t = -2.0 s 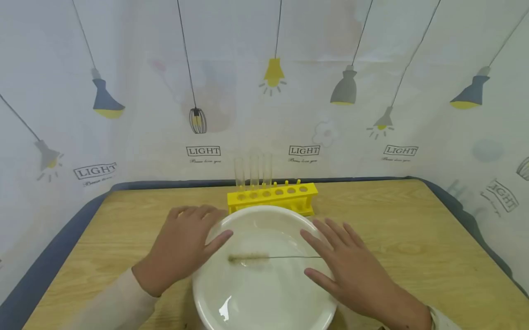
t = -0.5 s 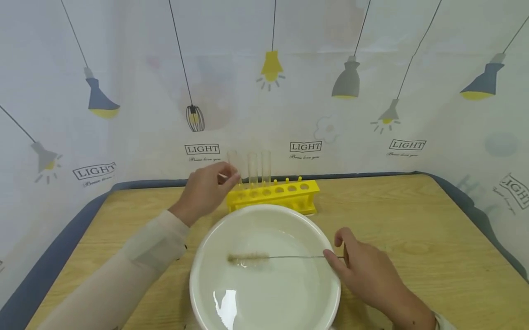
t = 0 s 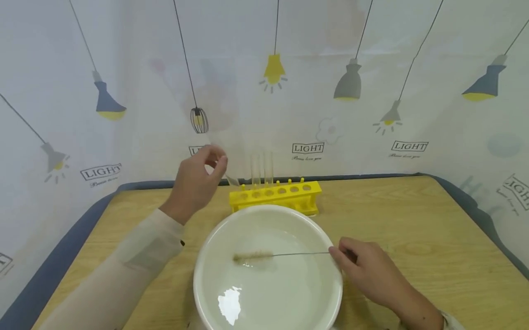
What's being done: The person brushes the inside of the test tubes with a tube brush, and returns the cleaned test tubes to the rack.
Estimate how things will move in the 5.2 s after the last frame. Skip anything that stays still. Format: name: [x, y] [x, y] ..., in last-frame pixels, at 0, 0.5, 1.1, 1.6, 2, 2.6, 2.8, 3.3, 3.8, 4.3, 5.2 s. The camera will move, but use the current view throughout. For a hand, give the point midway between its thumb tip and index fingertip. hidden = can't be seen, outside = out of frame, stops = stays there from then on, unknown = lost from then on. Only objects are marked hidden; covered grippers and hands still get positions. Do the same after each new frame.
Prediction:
clear glass test tube: [222, 173] [207, 190] [201, 246] [198, 258] [200, 258] [200, 258] [200, 258] [199, 257] [200, 260] [203, 263] [204, 263]
wire-handled tube brush: [296, 254] [298, 249] [303, 248] [306, 248] [313, 241] [318, 237] [318, 235] [315, 238] [316, 240] [315, 244] [305, 250]
left hand: [229, 158] [215, 188] [226, 237] [229, 246] [230, 248] [230, 247] [231, 247] [230, 247] [231, 251] [235, 255] [236, 256]
right hand: [329, 250] [329, 248] [349, 240] [363, 232] [373, 228] [380, 225] [380, 225] [376, 226] [376, 225] [374, 224] [363, 233]

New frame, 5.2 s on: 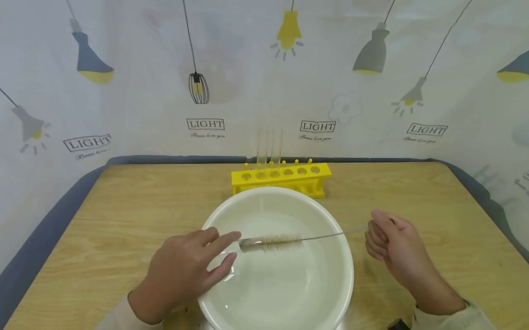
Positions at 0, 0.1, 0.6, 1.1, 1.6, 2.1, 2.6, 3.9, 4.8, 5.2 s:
clear glass test tube: [205, 250] [205, 251] [205, 250] [205, 250] [205, 251] [204, 254] [206, 258] [209, 265] [211, 268] [212, 270]
wire-handled tube brush: [314, 237] [313, 238] [308, 240] [302, 241] [299, 243] [297, 246] [294, 251] [289, 259] [285, 264] [278, 266]
left hand: [239, 242] [239, 242] [238, 243] [238, 242] [238, 242] [239, 246] [241, 248] [245, 255] [247, 259] [248, 261]
right hand: [376, 221] [375, 222] [370, 225] [363, 229] [360, 233] [356, 237] [354, 239] [351, 244] [347, 252] [342, 256]

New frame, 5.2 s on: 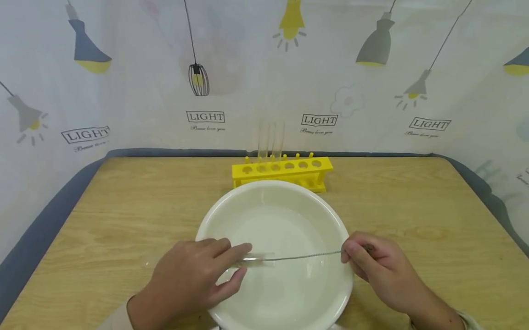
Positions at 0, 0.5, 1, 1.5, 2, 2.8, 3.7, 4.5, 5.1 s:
clear glass test tube: [212, 262] [223, 258] [231, 265] [236, 271] [236, 275] [239, 277] [236, 271] [226, 261] [222, 257]
wire-handled tube brush: [279, 258] [272, 257] [267, 266] [267, 270] [263, 275] [267, 281] [269, 275] [276, 263] [281, 258]
left hand: [248, 254] [261, 250] [269, 259] [275, 265] [277, 270] [275, 272] [272, 268] [263, 256] [258, 251]
right hand: [343, 250] [340, 251] [330, 260] [326, 269] [319, 277] [334, 288] [336, 284] [342, 271] [350, 265]

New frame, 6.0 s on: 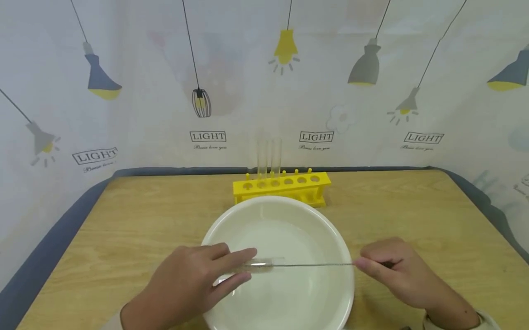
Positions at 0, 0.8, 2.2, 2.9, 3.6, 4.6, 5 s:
clear glass test tube: [219, 268] [217, 263] [215, 261] [212, 259] [210, 257] [206, 255] [206, 260]
wire-handled tube brush: [298, 265] [314, 254] [320, 251] [321, 248] [324, 246] [324, 244] [320, 248]
left hand: [253, 259] [250, 254] [249, 253] [245, 251] [244, 249] [240, 246] [240, 252]
right hand: [366, 263] [380, 249] [388, 243] [391, 241] [396, 237] [397, 236] [391, 238]

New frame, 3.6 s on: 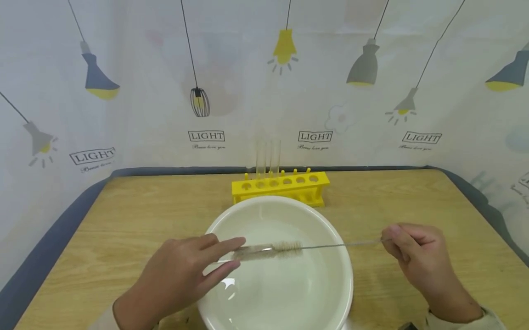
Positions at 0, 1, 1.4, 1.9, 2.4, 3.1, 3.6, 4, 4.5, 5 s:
clear glass test tube: [208, 258] [205, 256] [204, 260] [207, 263] [208, 266] [211, 269] [217, 277] [224, 283] [227, 285] [228, 284]
wire-handled tube brush: [322, 246] [323, 244] [318, 248] [300, 256] [292, 259] [276, 268] [269, 277] [262, 284] [262, 288] [266, 287]
left hand: [243, 249] [239, 246] [239, 252] [241, 254] [244, 258] [247, 263] [255, 271] [260, 279] stops
right hand: [394, 237] [395, 235] [390, 238] [373, 248] [361, 255] [344, 266] [340, 279] [337, 292] [328, 299] [339, 297]

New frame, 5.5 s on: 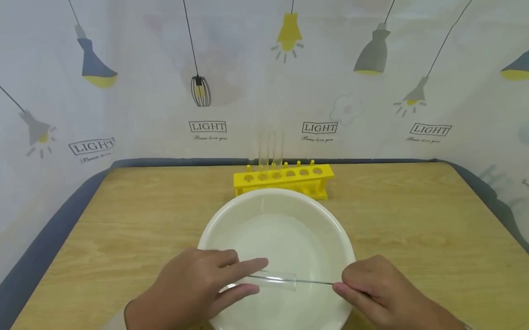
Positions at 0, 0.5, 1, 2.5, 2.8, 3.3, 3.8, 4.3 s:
clear glass test tube: [228, 274] [225, 270] [220, 265] [206, 250] stops
wire-handled tube brush: [272, 279] [276, 273] [278, 268] [289, 255] [294, 252] [300, 250] [308, 248] [304, 244]
left hand: [262, 272] [259, 267] [255, 262] [237, 245] stops
right hand: [345, 290] [348, 284] [349, 278] [361, 265] [365, 263] [372, 256] [386, 248] [379, 250]

